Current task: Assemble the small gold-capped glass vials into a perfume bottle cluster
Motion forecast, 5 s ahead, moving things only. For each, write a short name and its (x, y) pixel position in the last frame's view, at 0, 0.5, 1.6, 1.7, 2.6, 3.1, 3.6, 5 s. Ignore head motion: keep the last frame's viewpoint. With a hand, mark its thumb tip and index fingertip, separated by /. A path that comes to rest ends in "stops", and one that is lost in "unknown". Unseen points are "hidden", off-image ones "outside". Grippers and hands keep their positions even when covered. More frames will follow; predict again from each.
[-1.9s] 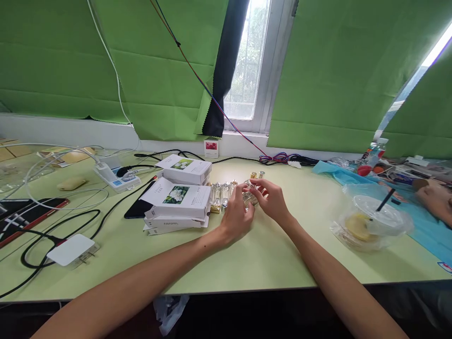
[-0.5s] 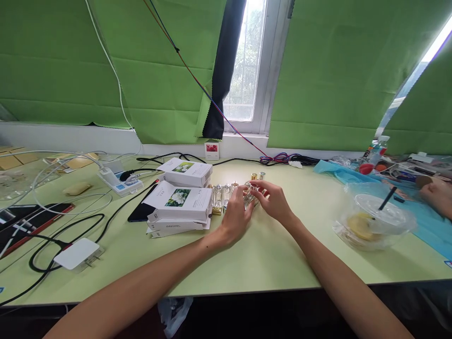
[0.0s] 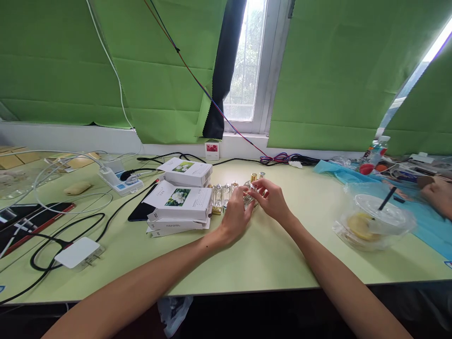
left hand: (252, 200)/(251, 192) (252, 202)/(252, 194) (252, 203)/(251, 193) (252, 203)/(250, 193) (253, 203)/(251, 195) (254, 206)/(253, 196) (252, 206)/(251, 196) (251, 209)/(254, 208)
right hand: (249, 191)/(252, 189) (250, 191)/(249, 186) (248, 190)/(255, 191) (248, 190)/(255, 190) (256, 192)/(257, 192) (253, 191)/(250, 190) (255, 200)/(247, 186) (256, 190)/(255, 181)

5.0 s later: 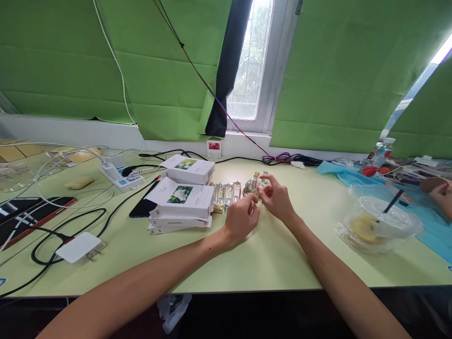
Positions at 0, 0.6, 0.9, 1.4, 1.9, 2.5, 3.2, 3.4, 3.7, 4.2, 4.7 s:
left hand: (253, 208)/(256, 207) (254, 208)/(256, 210) (254, 209)/(256, 211) (256, 214)/(258, 215) (256, 214)/(255, 218) (260, 220)/(259, 228) (273, 240)/(267, 247) stops
right hand: (258, 189)/(258, 180) (255, 193)/(255, 179) (254, 192)/(255, 179) (254, 190)/(253, 181) (253, 194)/(242, 188) (247, 198)/(240, 189) (238, 208)/(234, 203) (238, 211)/(233, 204) (238, 213)/(233, 207) (239, 215)/(232, 214) (238, 218)/(235, 220)

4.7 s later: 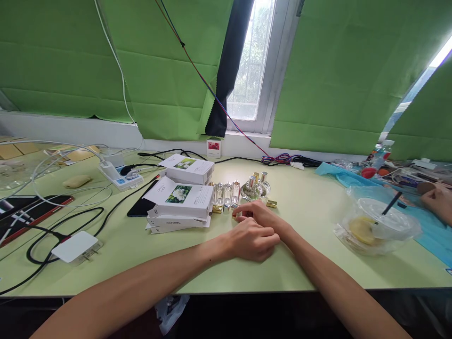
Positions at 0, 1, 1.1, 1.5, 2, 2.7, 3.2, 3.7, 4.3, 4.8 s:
rectangular clear glass vial: (235, 191) (235, 191) (236, 190) (240, 191) (241, 191) (241, 191) (241, 191) (242, 192) (244, 193) (246, 196)
small gold cap: (234, 215) hidden hidden hidden hidden hidden hidden hidden hidden (254, 193)
left hand: (271, 241)/(266, 246) (254, 203)/(255, 193) (253, 202)/(252, 190) (253, 203)/(252, 187) (253, 202)/(250, 188) (254, 203)/(252, 191) (254, 202)/(253, 190) (253, 202)/(253, 191) (254, 201)/(254, 192) (256, 200)/(256, 194)
right hand: (237, 219)/(234, 220) (248, 209)/(251, 207) (248, 206)/(250, 204) (247, 204)/(250, 203) (248, 204)/(251, 204) (248, 204)/(250, 203) (248, 203)/(251, 202) (249, 199)/(253, 200) (250, 197)/(255, 199) (252, 195)/(255, 197)

